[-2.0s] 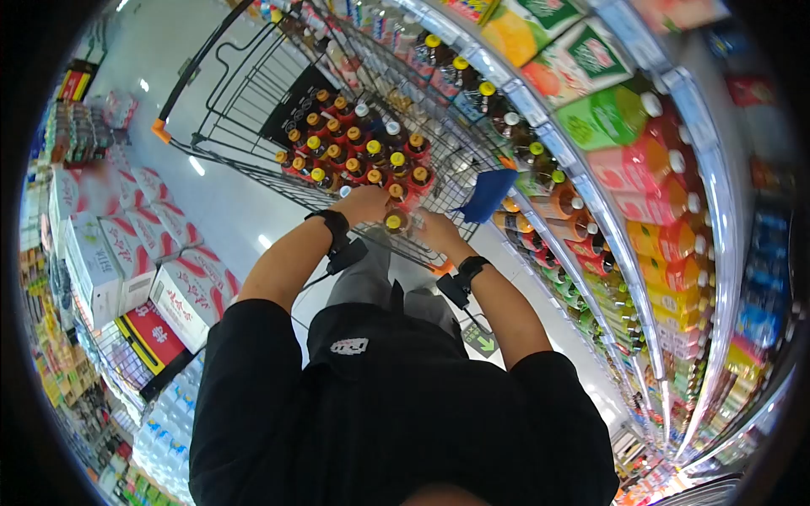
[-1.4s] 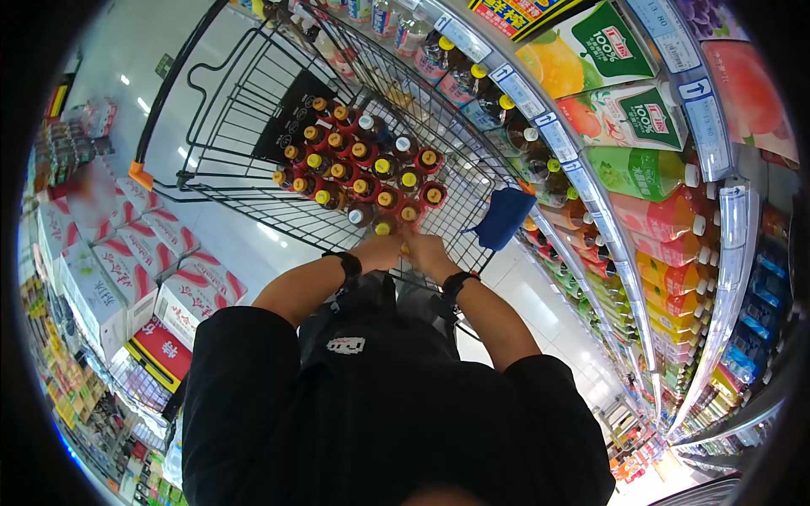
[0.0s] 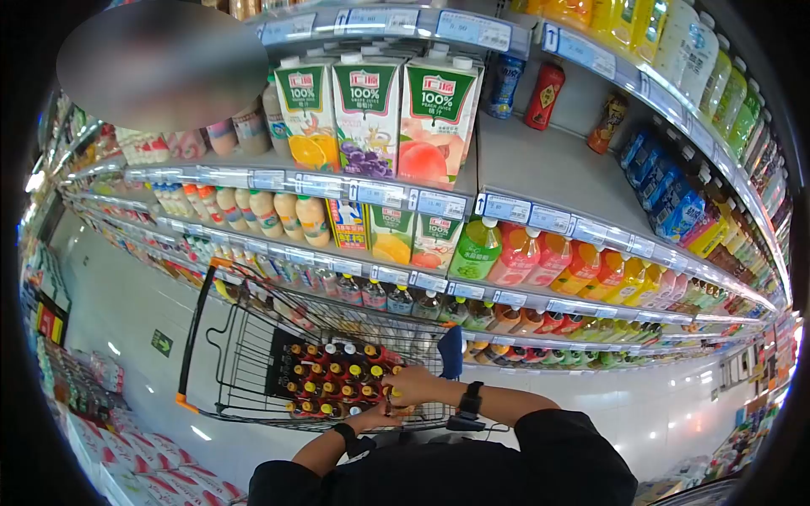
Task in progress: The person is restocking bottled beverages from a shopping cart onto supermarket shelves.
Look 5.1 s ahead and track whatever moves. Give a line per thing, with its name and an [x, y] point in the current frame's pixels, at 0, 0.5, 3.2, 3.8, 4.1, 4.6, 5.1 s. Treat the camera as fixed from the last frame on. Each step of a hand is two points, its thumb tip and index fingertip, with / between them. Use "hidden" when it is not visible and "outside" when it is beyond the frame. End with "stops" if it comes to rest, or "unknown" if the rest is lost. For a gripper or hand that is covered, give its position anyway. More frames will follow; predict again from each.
yellow-capped iced tea bottle: [390, 402] [448, 344] [649, 388] [673, 356] [686, 276] [647, 171] [615, 141]
left hand: [400, 422]/[393, 396] [468, 385]/[462, 341] [632, 417]/[632, 386] [665, 341]/[674, 317] [681, 271]/[688, 243] [644, 193]/[641, 165] [615, 152]/[603, 136]
right hand: [396, 400]/[383, 382] [493, 316]/[481, 295] [655, 400]/[669, 363] [677, 368]/[698, 335] [679, 292]/[703, 255] [647, 175]/[651, 148] [614, 129]/[620, 117]

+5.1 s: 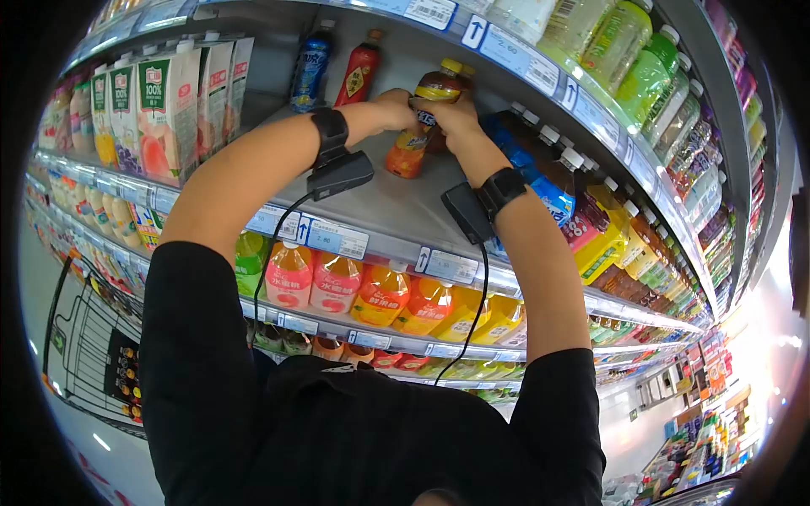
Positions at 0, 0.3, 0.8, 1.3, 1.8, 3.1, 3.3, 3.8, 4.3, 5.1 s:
yellow-capped iced tea bottle: [423, 120] [424, 111] [423, 101] [419, 101] [421, 100] [428, 100] [433, 102] [431, 102] stops
yellow-capped iced tea bottle: [453, 111] [453, 111] [453, 111] [441, 118] [445, 116] [457, 123] [458, 125] [454, 128] [457, 122] [458, 121]
left hand: [421, 136]/[412, 119] [420, 127]/[407, 109] [422, 115]/[410, 104] [423, 108]/[408, 100] [426, 109]/[407, 96] [433, 110]/[413, 97] [440, 113]/[418, 100] [431, 116]/[420, 108] [409, 107]/[399, 101] [299, 245]/[288, 216]
right hand: [415, 102]/[436, 90] [416, 97]/[435, 86] [418, 89]/[440, 79] [422, 90]/[440, 84] [448, 100]/[456, 92] [455, 96]/[489, 71] [454, 95]/[486, 69] [462, 80]/[471, 70] [456, 97]/[466, 77] [318, 251]/[312, 215]

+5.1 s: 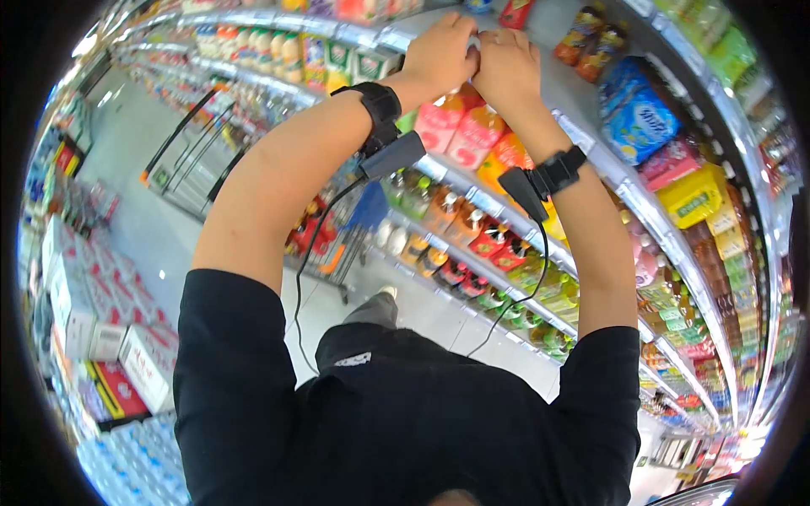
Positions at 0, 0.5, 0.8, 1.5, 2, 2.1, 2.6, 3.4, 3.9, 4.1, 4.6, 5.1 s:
red plum drink bottle: hidden hidden [290, 221] [291, 216] [286, 205] [289, 200] [338, 162] [394, 232] [351, 263] [358, 264] [333, 254] [323, 244]
left hand: [472, 50]/[469, 34] [272, 211]/[267, 209] [282, 244]/[280, 242] [298, 239]/[297, 239] [297, 233]/[303, 206] [302, 231]/[308, 201] [345, 204]/[363, 165] [356, 283]/[425, 238] [332, 309]/[401, 262] [345, 306]/[400, 250] [332, 306]/[375, 234] [306, 291]/[374, 236]
right hand: [482, 62]/[484, 40] [338, 230]/[334, 219] [301, 233]/[302, 221] [292, 224]/[295, 217] [285, 214]/[289, 203] [284, 207]/[288, 193] [357, 233]/[384, 197] [438, 293]/[371, 263] [410, 290]/[325, 295] [400, 280]/[322, 289] [362, 273]/[302, 296] [393, 277]/[324, 270]

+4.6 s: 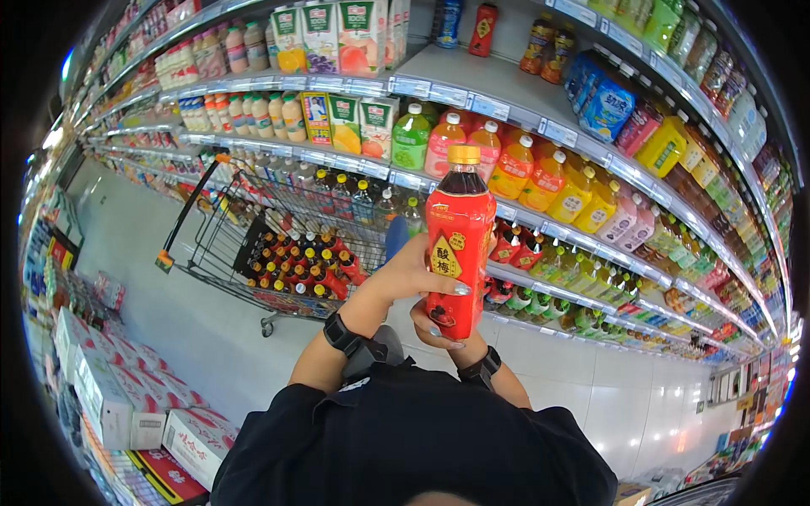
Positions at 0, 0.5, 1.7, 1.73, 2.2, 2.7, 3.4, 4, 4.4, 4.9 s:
red plum drink bottle: [456, 248] [444, 244] [454, 222] [453, 224] [478, 234] [521, 232] [553, 215] [542, 170] [524, 145] [511, 96]
left hand: [458, 291]/[466, 235] [450, 277]/[469, 235] [457, 236]/[471, 212] [458, 238]/[472, 214] [481, 247]/[497, 230] [514, 247]/[527, 230] [543, 236]/[551, 214] [528, 192]/[554, 184] [533, 168]/[531, 146] [513, 113]/[509, 74]
right hand: [458, 271]/[426, 295] [480, 269]/[426, 277] [456, 269]/[503, 254] [455, 270]/[503, 256] [473, 276]/[524, 265] [518, 277]/[556, 275] [555, 263]/[571, 265] [513, 263]/[552, 218] [506, 216]/[554, 183] [491, 119]/[504, 86]

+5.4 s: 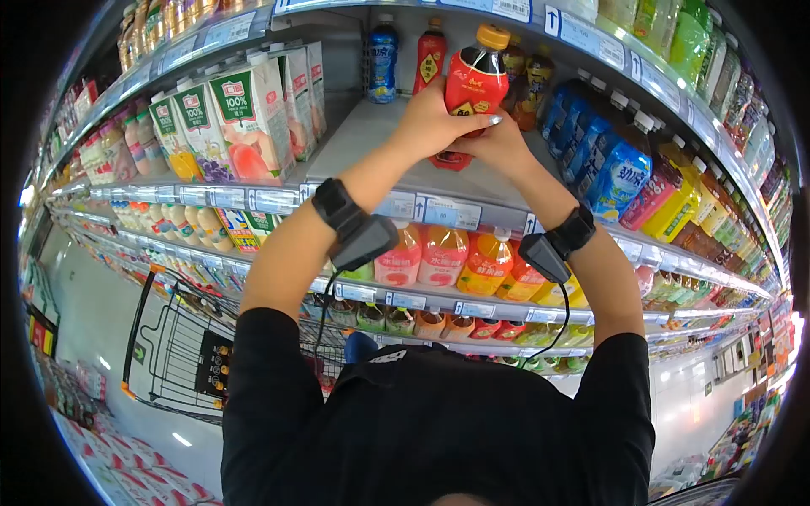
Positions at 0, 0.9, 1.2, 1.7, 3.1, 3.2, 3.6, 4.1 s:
red plum drink bottle: [471, 101] [460, 82] [462, 80] [463, 79] [462, 83] [461, 84] [437, 83] [434, 88]
red plum drink bottle: [429, 57] [429, 57] [429, 57] [429, 57] [413, 71] [412, 71] [411, 75] [408, 85]
left hand: [488, 123]/[470, 93] [405, 77]/[401, 71] [391, 83]/[393, 77] [395, 91]/[385, 81] [418, 82]/[400, 69] [419, 83]/[400, 68] [417, 86]/[401, 69] [416, 85]/[404, 84]
right hand: [446, 144]/[453, 113] [450, 94]/[461, 83] [452, 93]/[463, 84] [451, 89]/[461, 80] [453, 90]/[471, 75] [450, 92]/[470, 76] [430, 87]/[444, 64] [425, 85]/[441, 68]

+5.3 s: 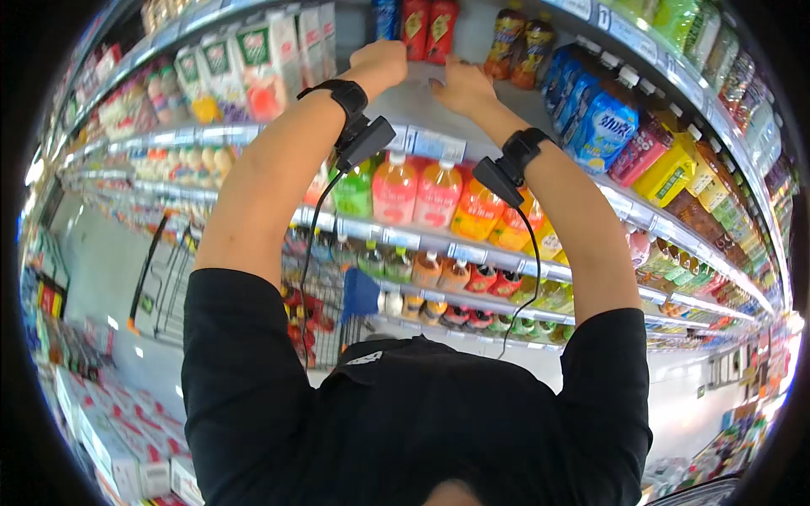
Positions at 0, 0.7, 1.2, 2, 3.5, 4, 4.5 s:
red plum drink bottle: hidden [312, 318] [312, 318] [307, 330] [403, 408] [412, 365] [339, 329]
left hand: [391, 64]/[392, 58] [278, 338]/[272, 332] [285, 339]/[284, 331] [303, 346]/[299, 324] [391, 505]/[432, 445] [392, 473]/[414, 390] [278, 440]/[307, 369]
right hand: [433, 85]/[448, 64] [375, 356]/[371, 348] [304, 333]/[300, 322] [299, 325]/[296, 315] [428, 497]/[363, 463] [430, 473]/[390, 419] [375, 395]/[286, 394]

